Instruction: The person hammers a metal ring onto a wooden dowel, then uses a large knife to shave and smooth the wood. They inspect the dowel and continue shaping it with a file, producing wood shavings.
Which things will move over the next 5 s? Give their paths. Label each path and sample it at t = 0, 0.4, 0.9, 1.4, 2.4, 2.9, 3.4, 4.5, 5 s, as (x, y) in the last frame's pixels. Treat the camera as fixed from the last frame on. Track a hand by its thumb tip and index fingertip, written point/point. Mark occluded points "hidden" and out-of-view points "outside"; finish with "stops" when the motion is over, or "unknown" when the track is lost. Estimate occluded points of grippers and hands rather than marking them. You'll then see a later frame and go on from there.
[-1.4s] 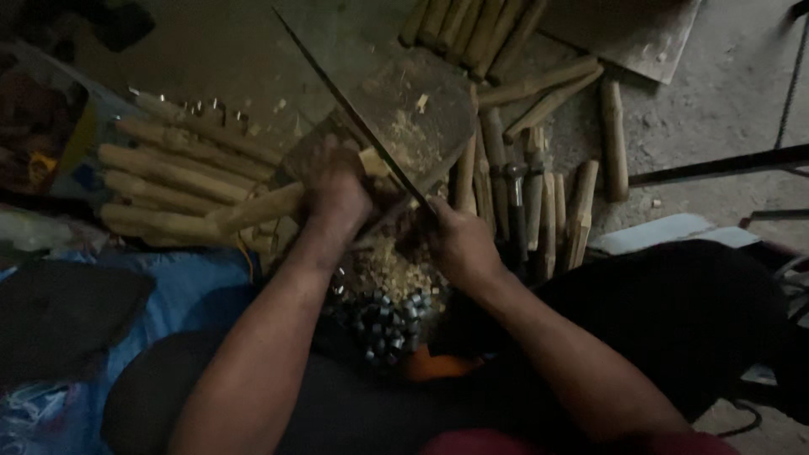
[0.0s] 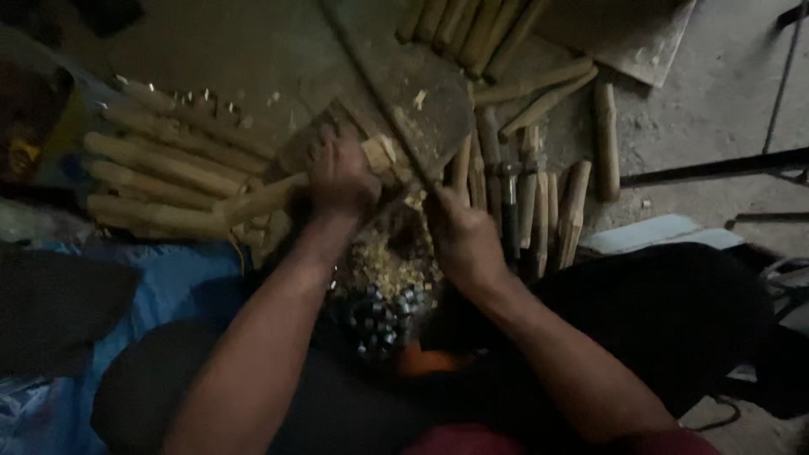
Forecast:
large knife with reddish handle: (394, 126) (400, 127) (387, 135) (367, 148) (324, 137) (305, 112) (372, 127) (369, 134) (408, 124)
left hand: (358, 175)/(346, 137) (352, 176)/(346, 144) (358, 178)/(347, 147) (358, 154)/(346, 123) (368, 167)/(349, 132) (361, 154)/(341, 124) (354, 176)/(342, 147) (362, 165)/(351, 143) (362, 185)/(354, 152)
right hand: (434, 213)/(432, 201) (435, 213)/(430, 200) (435, 214)/(428, 191) (431, 212)/(427, 202) (428, 207)/(426, 195) (431, 206)/(427, 193) (443, 198)/(437, 188) (438, 203)/(434, 199) (440, 205)/(436, 197)

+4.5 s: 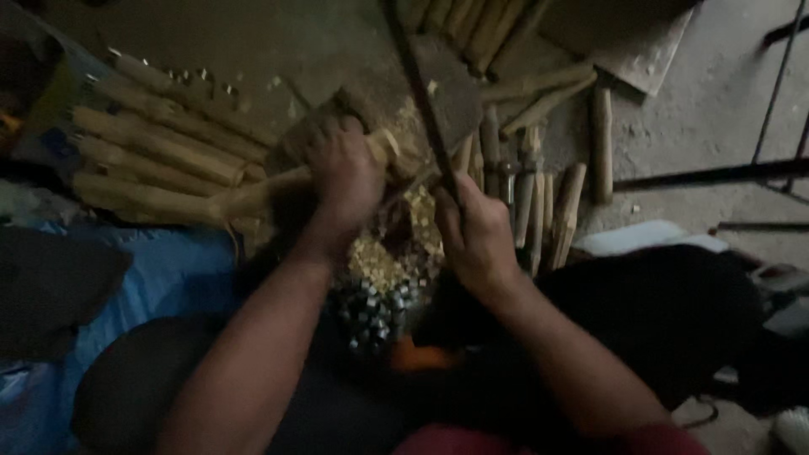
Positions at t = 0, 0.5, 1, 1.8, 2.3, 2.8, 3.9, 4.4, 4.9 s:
thick wooden dowel with shaved end: (300, 181) (304, 183) (306, 189) (308, 195) (300, 174) (304, 182) (218, 166) (78, 244) (229, 199)
large knife with reddish handle: (429, 120) (468, 113) (405, 145) (401, 153) (423, 114) (431, 124) (480, 156) (467, 205) (467, 205)
left hand: (365, 157)/(355, 134) (364, 178)/(357, 143) (365, 138)/(341, 108) (370, 155)/(359, 137) (358, 160)/(356, 143) (366, 169)/(353, 139) (213, 158)/(115, 97) (109, 213)/outside (317, 205)/(227, 104)
right hand: (446, 200)/(442, 195) (447, 202)/(444, 194) (432, 206)/(431, 206) (427, 214)/(427, 204) (437, 204)/(435, 190) (441, 208)/(439, 204) (468, 190)/(492, 163) (384, 243)/(389, 237) (407, 276)/(396, 257)

